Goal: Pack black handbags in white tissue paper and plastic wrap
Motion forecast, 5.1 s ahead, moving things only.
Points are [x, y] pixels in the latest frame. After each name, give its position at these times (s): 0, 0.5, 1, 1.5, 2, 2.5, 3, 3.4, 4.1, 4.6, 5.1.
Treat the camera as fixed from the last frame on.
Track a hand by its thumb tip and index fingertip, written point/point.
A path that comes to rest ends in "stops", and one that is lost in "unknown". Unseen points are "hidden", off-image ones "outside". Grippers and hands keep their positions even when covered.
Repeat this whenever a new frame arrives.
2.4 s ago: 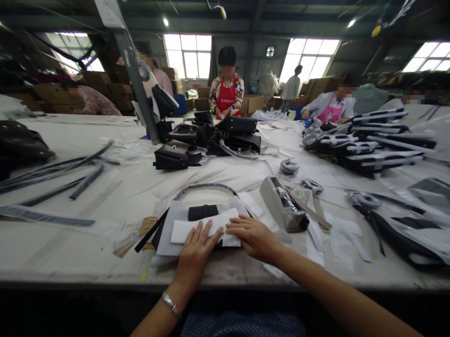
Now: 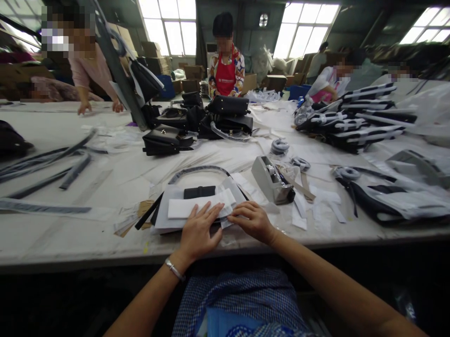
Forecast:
left hand: [220, 227]/[224, 204] [221, 220]/[226, 206] [223, 220]/[226, 207] [223, 220]/[227, 206] [221, 219]/[226, 206] [220, 218]/[226, 206] [221, 219]/[226, 207] [226, 220]/[227, 207] [222, 219]/[226, 207] [222, 219]/[228, 208] [220, 220]/[224, 214]
right hand: [233, 218]/[227, 221] [239, 235]/[230, 230] [229, 232]/[225, 234] [228, 242]/[224, 239] [234, 227]/[225, 227] [239, 247]/[231, 249] [231, 216]/[224, 209] [231, 217]/[225, 213] [238, 241]/[227, 243] [239, 241]/[227, 243] [224, 205]/[221, 205]

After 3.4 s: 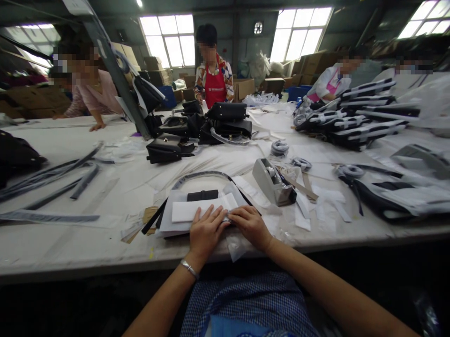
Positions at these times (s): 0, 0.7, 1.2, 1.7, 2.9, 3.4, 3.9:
right hand: [233, 220]/[227, 216] [241, 244]/[229, 246] [241, 244]/[229, 246] [226, 208]/[223, 208] [229, 202]/[225, 196] unknown

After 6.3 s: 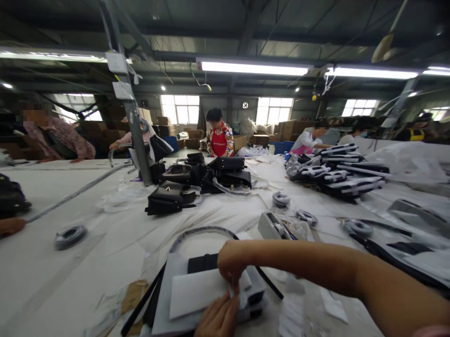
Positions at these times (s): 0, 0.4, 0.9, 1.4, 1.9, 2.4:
black handbag with white padding: [207, 288] [207, 288] [207, 288] [207, 288] [217, 279] [218, 273]
white wrapping strip: [240, 284] [240, 283] [238, 287] [240, 280] [247, 263] [247, 263]
left hand: [228, 310]/[239, 298] [234, 311]/[240, 297] [232, 313]/[240, 299] [227, 319]/[239, 297] [200, 309]/[217, 285] [209, 316]/[210, 286]
right hand: [239, 287]/[238, 282] [233, 281]/[232, 264] [225, 266]/[219, 249] [237, 318]/[226, 283] [262, 285]/[248, 277] [243, 308]/[245, 295]

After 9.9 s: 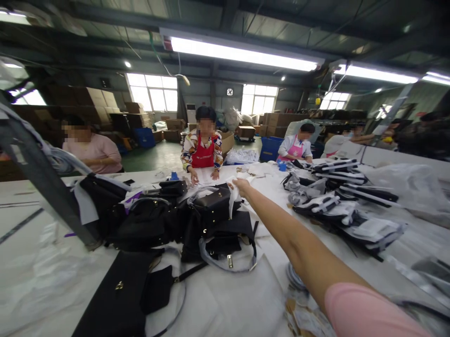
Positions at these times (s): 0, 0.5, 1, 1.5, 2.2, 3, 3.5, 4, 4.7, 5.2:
white wrapping strip: [233, 198] [219, 197] [214, 192] [182, 209] hidden hidden hidden hidden hidden hidden
right hand: [230, 176]/[229, 178] [216, 175]/[215, 176] [210, 178]/[210, 177] [222, 287]/[215, 281] unknown

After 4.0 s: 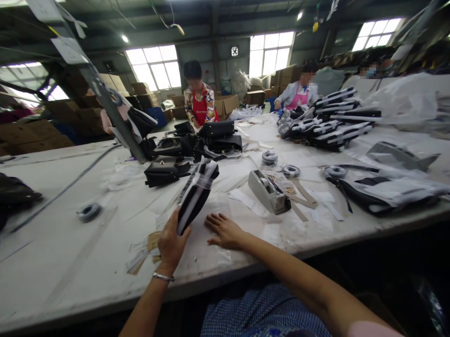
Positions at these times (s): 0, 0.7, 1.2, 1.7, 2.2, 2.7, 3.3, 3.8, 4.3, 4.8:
black handbag with white padding: [197, 197] [218, 223] [225, 227] stops
white wrapping strip: [203, 181] hidden hidden [246, 220] stops
white wrapping strip: [221, 249] [209, 228] [203, 219] [201, 209] [208, 234] [207, 237] [214, 241] stops
left hand: [188, 223]/[177, 207] [211, 245]/[221, 233] [216, 254]/[227, 243] [217, 255]/[225, 240] [212, 257]/[212, 243] [213, 256]/[214, 241] stops
right hand: [207, 243]/[203, 222] [217, 209]/[213, 207] [202, 203]/[207, 203] [194, 197]/[195, 196] [216, 242]/[207, 246] [217, 260]/[214, 262] [206, 221]/[208, 225] [207, 222]/[204, 221] [224, 248]/[213, 238] [230, 273]/[221, 273]

